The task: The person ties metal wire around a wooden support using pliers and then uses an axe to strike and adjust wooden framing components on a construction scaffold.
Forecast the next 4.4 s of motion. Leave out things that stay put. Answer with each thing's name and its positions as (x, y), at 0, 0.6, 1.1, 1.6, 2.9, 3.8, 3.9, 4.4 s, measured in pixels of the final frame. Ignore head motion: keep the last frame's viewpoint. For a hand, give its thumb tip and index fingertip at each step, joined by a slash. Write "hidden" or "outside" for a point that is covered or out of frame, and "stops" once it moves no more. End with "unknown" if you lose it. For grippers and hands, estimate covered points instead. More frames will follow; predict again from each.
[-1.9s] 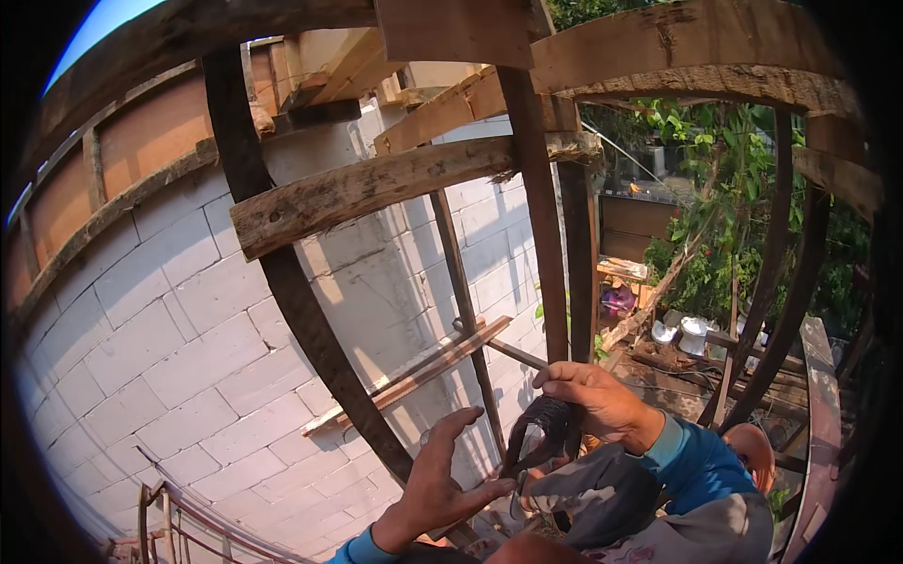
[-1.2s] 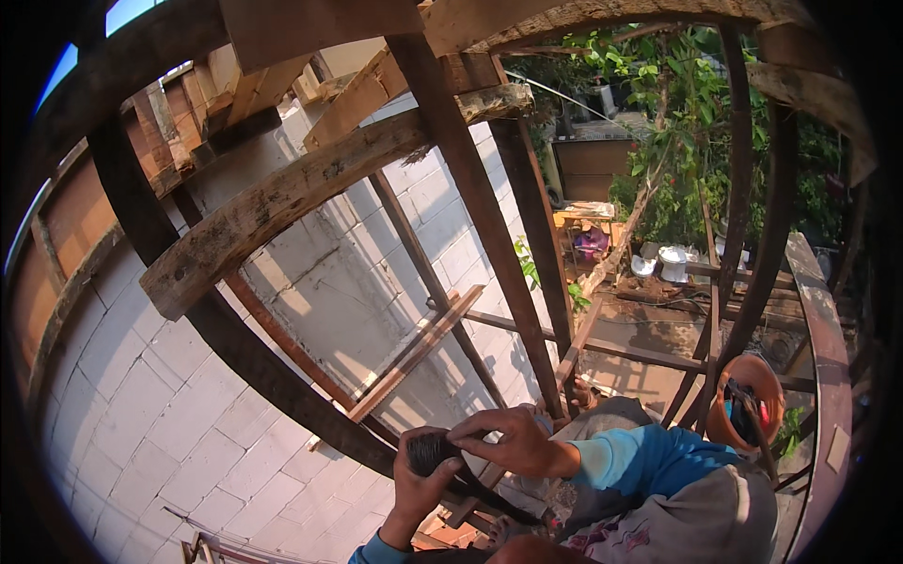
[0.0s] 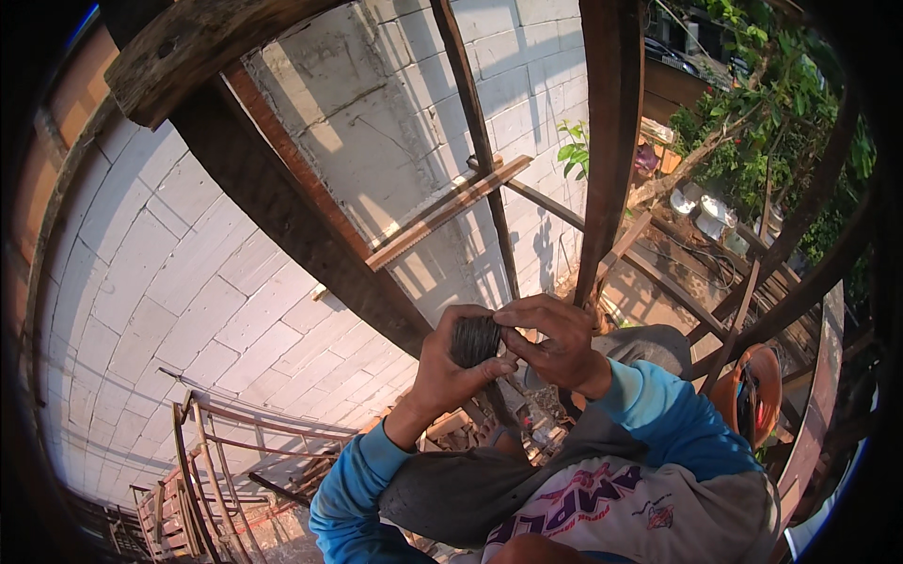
bundle of dark tie wire: (476, 341) (476, 339) (470, 338) (466, 335) (469, 357) (404, 380) (394, 384) (480, 371)
thin strand of tie wire: hidden hidden hidden hidden hidden (577, 300) (670, 284) (523, 322)
left hand: (514, 368)/(486, 316) (513, 359)/(490, 316) (499, 344)/(479, 314) (493, 342)/(474, 312) (493, 370)/(486, 336) (436, 402)/(418, 310) (422, 406)/(406, 315) (502, 391)/(492, 283)
right hand: (506, 335)/(504, 315) (508, 331)/(512, 316) (514, 335)/(515, 318) (513, 340)/(511, 326) (508, 394)/(503, 387) (817, 197)/(806, 186) (832, 197)/(824, 186) (557, 288)/(542, 284)

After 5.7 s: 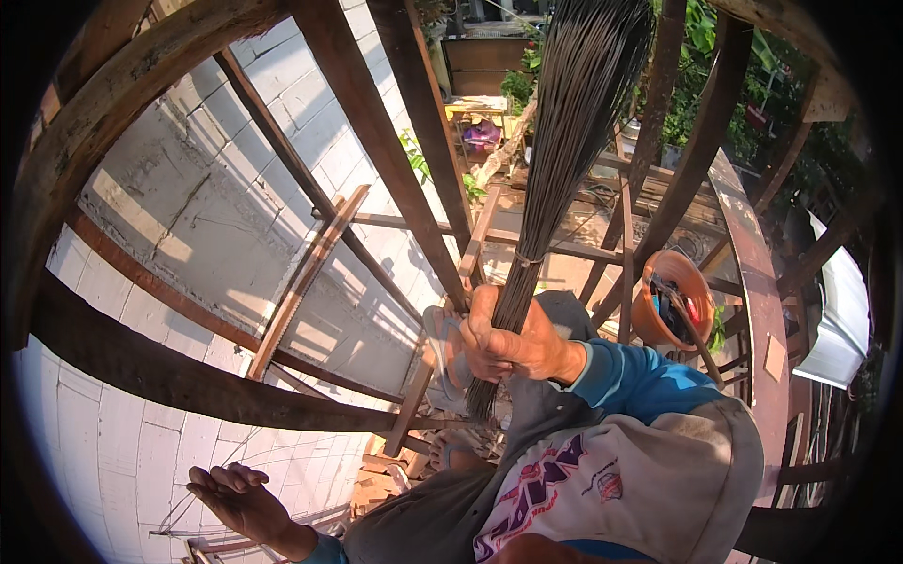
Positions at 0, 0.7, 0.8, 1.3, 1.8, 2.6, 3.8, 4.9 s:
bundle of dark tie wire: (555, 190) (706, 187) (665, 194) (653, 243) (652, 234) hidden hidden hidden
thin strand of tie wire: (234, 462) (301, 490) (299, 492) (296, 511) (297, 502) outside hidden hidden
left hand: (191, 492)/(206, 472) (237, 527)/(250, 505) (240, 526)/(251, 504) (243, 524)/(251, 505) (256, 521)/(261, 491) outside/(282, 549) outside/(208, 525) unknown
right hand: (496, 339)/(490, 342) (689, 223)/(694, 233) (676, 243)/(686, 249) (669, 285)/(674, 265) (669, 261)/(678, 247) (342, 539)/(288, 520) (297, 343)/(296, 352) unknown

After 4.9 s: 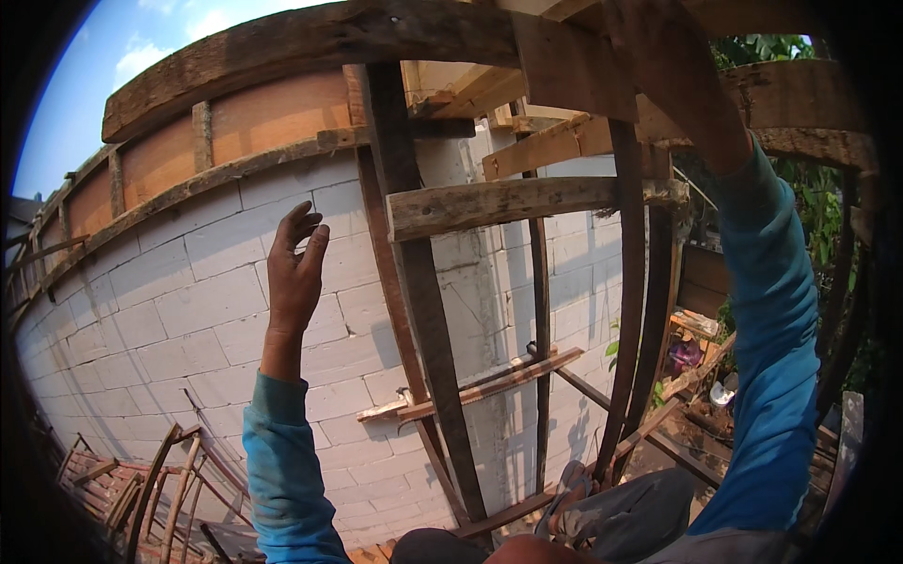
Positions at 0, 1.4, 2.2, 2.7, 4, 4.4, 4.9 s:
thin strand of tie wire: hidden (355, 103) (380, 51) (397, 27) hidden hidden hidden
left hand: (325, 229)/(308, 205) (337, 115)/(335, 118) (370, 68)/(370, 82) (389, 50)/(393, 42) (364, 65)/(371, 57) (388, 30)/(373, 29) (415, 62)/(394, 16)
right hand: (612, 7)/outside outside outside (419, 13)/(426, 26) (417, 7)/(425, 14) (409, 26)/(411, 37) (400, 25)/(411, 34)

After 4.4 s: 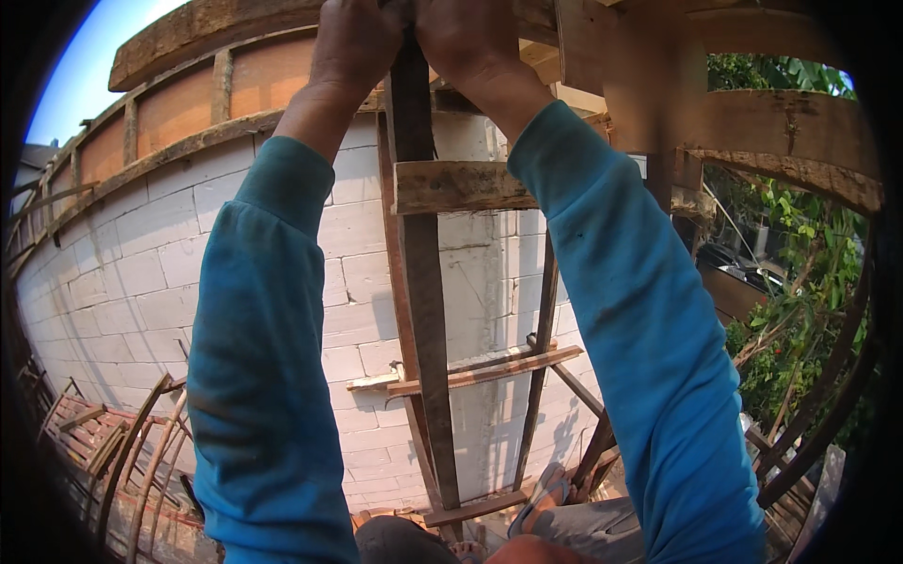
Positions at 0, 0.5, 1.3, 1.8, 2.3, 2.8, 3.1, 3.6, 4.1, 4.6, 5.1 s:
left hand: outside (431, 25)/outside outside outside/(419, 11) outside/(407, 11) (369, 68)/(356, 75) (376, 172)/(366, 173) (378, 291)/(390, 282) (417, 335)/(423, 321) (374, 320)/(402, 312) (375, 319)/(389, 311)
right hand: outside outside outside/(427, 5) outside outside (404, 8)/(410, 16) (408, 1)/(390, 4) (302, 283)/(311, 277) (669, 429)/(668, 425) (733, 554)/(738, 554) outside

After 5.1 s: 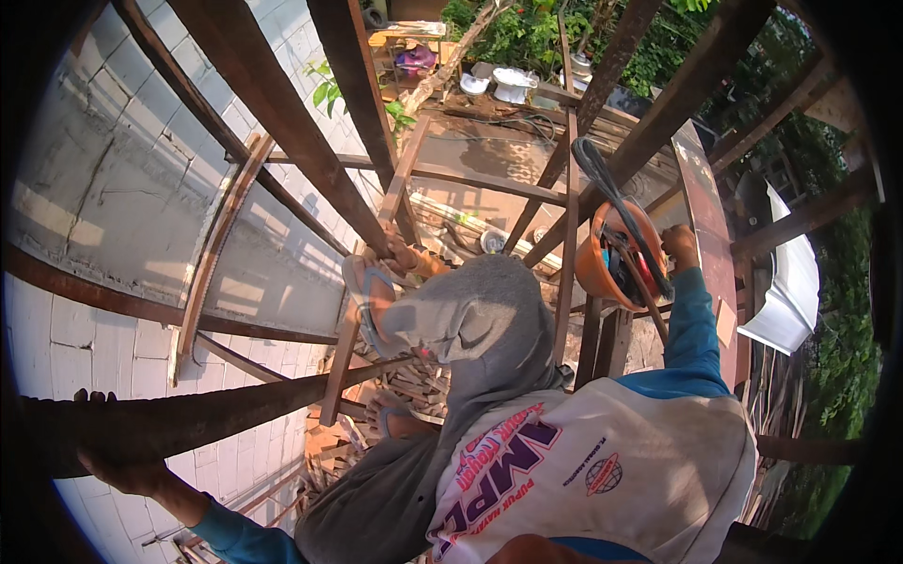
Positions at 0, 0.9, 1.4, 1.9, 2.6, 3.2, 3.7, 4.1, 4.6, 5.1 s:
left hand: (79, 442)/(75, 397) (74, 449)/(68, 410) (90, 441)/(81, 391) (88, 412)/(76, 378) (94, 409)/(75, 378) (97, 396)/(76, 367) unknown
right hand: (660, 236)/(662, 240) (630, 277)/(640, 278) (626, 267)/(636, 271) (627, 254)/(634, 248) (634, 211)/(639, 187) (321, 155)/(301, 114) unknown

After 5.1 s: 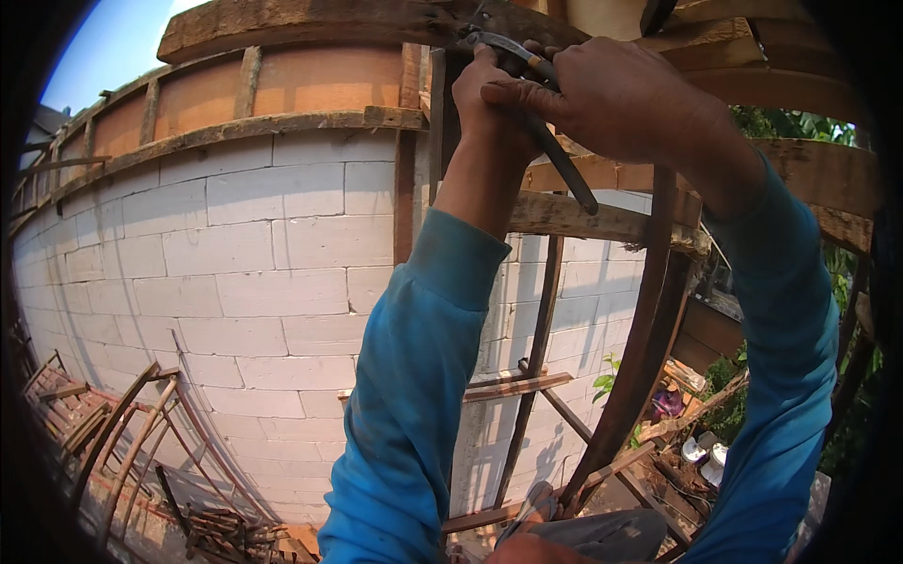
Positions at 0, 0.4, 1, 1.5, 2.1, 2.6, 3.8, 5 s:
long steel pincer pliers: (529, 99) (537, 60) (500, 125) (495, 124) (473, 121) (480, 137) (480, 128) (678, 449)
left hand: (474, 45)/(524, 42) (496, 35)/(534, 41) (522, 100)/(525, 115) (503, 81)/(515, 101) (490, 112)/(472, 131) (500, 86)/(507, 102) (504, 89)/(486, 114) (446, 286)/(442, 276)
right hand: (508, 127)/(570, 93) (605, 145)/(589, 68) (510, 194)/(490, 183) (518, 192)/(489, 185) (444, 196)/(445, 189) (499, 189)/(458, 190) (489, 184)/(465, 192) (677, 472)/(679, 470)

